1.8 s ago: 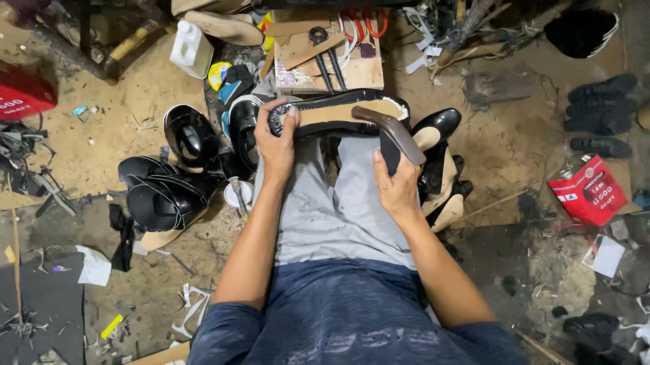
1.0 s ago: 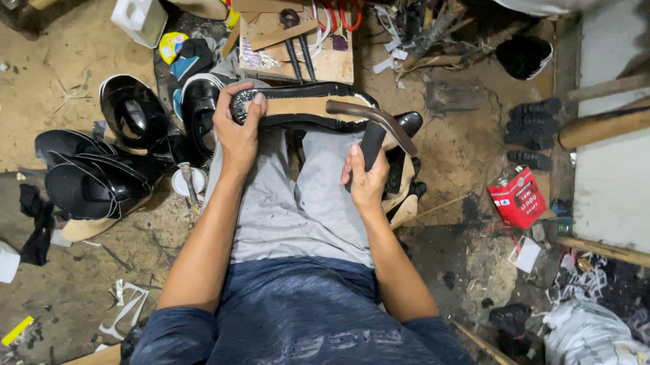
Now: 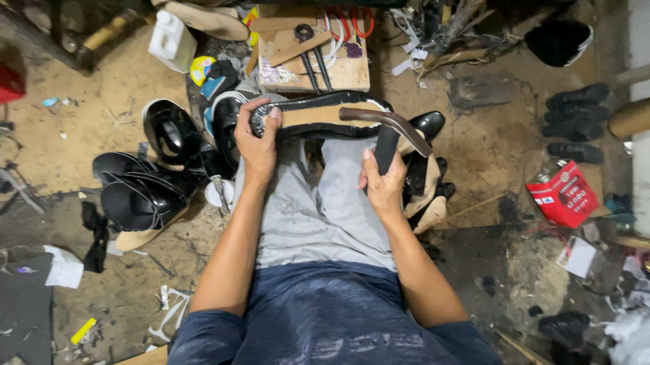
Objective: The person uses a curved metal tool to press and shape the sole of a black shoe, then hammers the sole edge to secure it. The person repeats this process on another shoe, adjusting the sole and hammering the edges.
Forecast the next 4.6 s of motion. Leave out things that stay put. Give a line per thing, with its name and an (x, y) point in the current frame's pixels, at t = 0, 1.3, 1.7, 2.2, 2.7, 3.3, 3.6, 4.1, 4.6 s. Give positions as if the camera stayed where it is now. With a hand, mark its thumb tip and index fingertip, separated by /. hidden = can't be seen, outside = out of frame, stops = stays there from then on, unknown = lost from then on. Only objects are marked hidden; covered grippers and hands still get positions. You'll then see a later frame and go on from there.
curved metal hammer with black handle: (387, 139) (378, 133) (379, 133) (379, 132) (380, 131) (372, 138) (336, 142) (338, 146) (398, 168)
left hand: (276, 111)/(268, 102) (266, 108)/(259, 98) (267, 106)/(260, 96) (266, 104)/(260, 94) (267, 102)/(260, 92) (243, 105)/(260, 101) (243, 105)/(260, 102) (242, 103)/(259, 99) (239, 100)/(257, 96)
right hand: (365, 151)/(368, 157) (356, 146)/(359, 152) (356, 146)/(359, 153) (356, 144)/(359, 152) (357, 143)/(360, 151) (355, 153)/(359, 152) (325, 155)/(333, 150) (316, 160)/(322, 151) (356, 170)/(370, 147)

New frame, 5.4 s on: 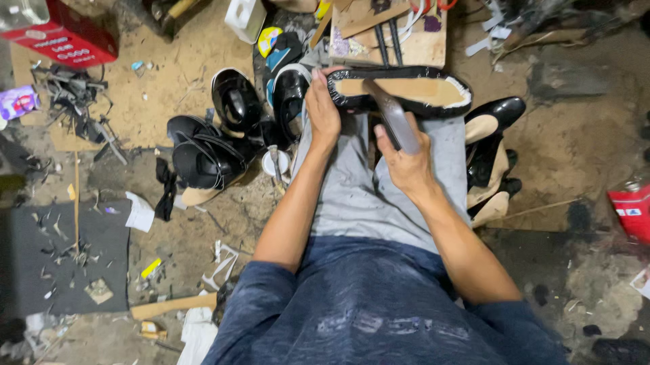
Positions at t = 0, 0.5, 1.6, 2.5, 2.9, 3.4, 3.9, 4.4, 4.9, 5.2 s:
curved metal hammer with black handle: (394, 124) (397, 116) (499, 180) (408, 108) (464, 128) (505, 142) (427, 245) (420, 241) stops
black shoe with tan sole on a last: (398, 91) (399, 86) (393, 84) (397, 85) (400, 89) (403, 97) (420, 106) (556, 185) (540, 249) (489, 270)
left hand: (313, 74)/(340, 72) (313, 72)/(339, 69) (312, 66)/(340, 64) (314, 69)/(340, 67) (311, 71)/(337, 69) (310, 80)/(335, 78) (377, 127)/(373, 77) (457, 209)/(465, 156) (365, 121)/(367, 98) (370, 125)/(372, 106)
right hand: (383, 124)/(389, 113) (382, 124)/(390, 116) (469, 198)/(483, 149) (388, 121)/(393, 116) (446, 128)/(461, 114) (507, 145)/(502, 129) (449, 217)/(454, 220) (430, 215)/(471, 191) (522, 247)/(502, 238) (480, 265)/(463, 259)

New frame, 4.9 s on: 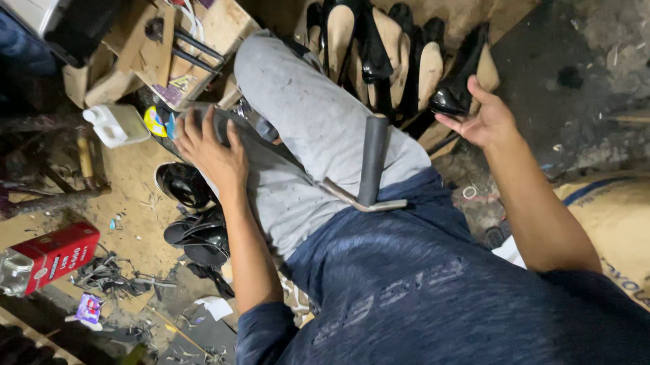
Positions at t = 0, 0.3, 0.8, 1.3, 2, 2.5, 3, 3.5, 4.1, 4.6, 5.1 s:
black shoe with tan sole on a last: (464, 76) (457, 127) (436, 105) stops
left hand: (232, 123)/(211, 107) (240, 121)/(225, 107) (241, 119)/(226, 106) (259, 128)/(234, 104) (266, 159)/(235, 141) (274, 149)/(245, 129) (264, 156)/(236, 138) (244, 122)/(210, 111) (258, 168)/(286, 159) (197, 126)/(208, 106) (273, 258)/(273, 253)
right hand: (472, 73)/(453, 80) (463, 116)/(448, 124) (447, 106)/(440, 100) (280, 96)/(275, 91) (269, 107)/(261, 104) (282, 99)/(276, 99) (274, 104)/(270, 103) (281, 96)/(276, 94) (275, 93)/(271, 92) (278, 91)/(275, 89) (285, 69)/(284, 68)

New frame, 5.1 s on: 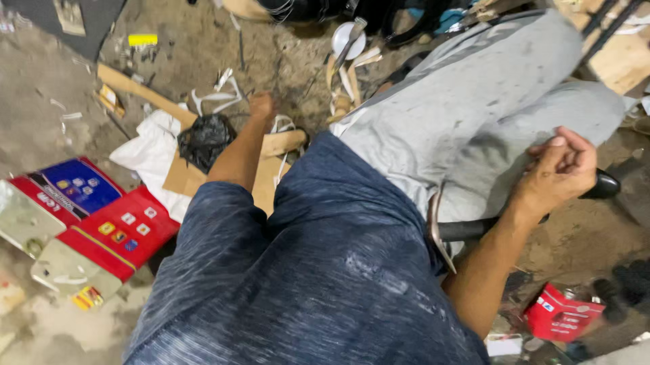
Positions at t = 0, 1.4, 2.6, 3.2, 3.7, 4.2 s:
wooden shoe last: (282, 142) (220, 118) (574, 155) (567, 134) (570, 149) (542, 118)
left hand: (275, 77)/(280, 74) (224, 120)/(232, 108) (484, 123)/(579, 103) (548, 178)/(637, 145) (540, 181)/(635, 149) (532, 154)/(602, 102)
right hand: (560, 138)/(559, 135) (566, 118)/(562, 108) (602, 171)/(637, 139) (566, 167)/(598, 146) (558, 173)/(599, 163) (561, 152)/(568, 143)

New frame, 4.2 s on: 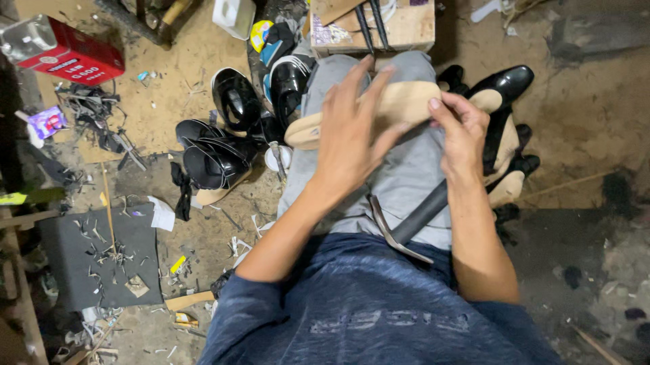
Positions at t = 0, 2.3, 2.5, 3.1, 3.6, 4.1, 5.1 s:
wooden shoe last: (366, 114) hidden outside outside outside (383, 100) (378, 113)
right hand: (431, 102)/(431, 93) (386, 149)/(383, 141) (385, 147)/(382, 139) (387, 145)/(384, 137) (409, 133)/(401, 121) (459, 97)/(448, 90) (447, 113)/(449, 106)

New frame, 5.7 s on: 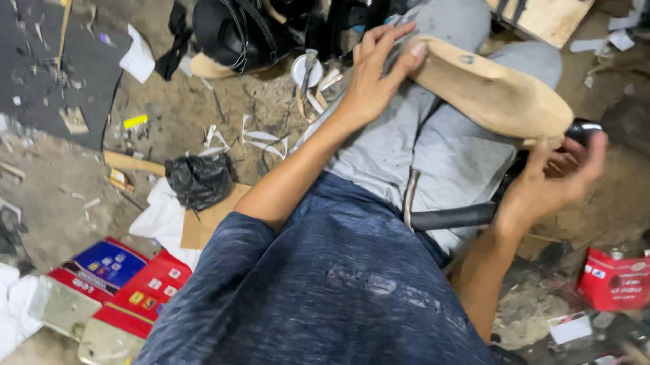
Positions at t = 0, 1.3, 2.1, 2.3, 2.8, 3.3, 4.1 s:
tan insole: (209, 67) (210, 73) (251, 118) (259, 122) stops
stack of black shoe uppers with white edges: (355, 25) (355, 25) (355, 25) (355, 25) (356, 18) outside outside
left hand: (413, 62)/(406, 28) (242, 65)/(241, 62) (275, 109)/(246, 101) (296, 71)/(283, 50) (356, 53)/(359, 37) (319, 39)/(315, 18) (300, 43)/(300, 17)
right hand: (546, 145)/(594, 137) (451, 206)/(448, 204) (449, 201)/(447, 199) (448, 202)/(445, 202) (445, 202)/(442, 201) (432, 132)/(431, 123) (641, 110)/outside

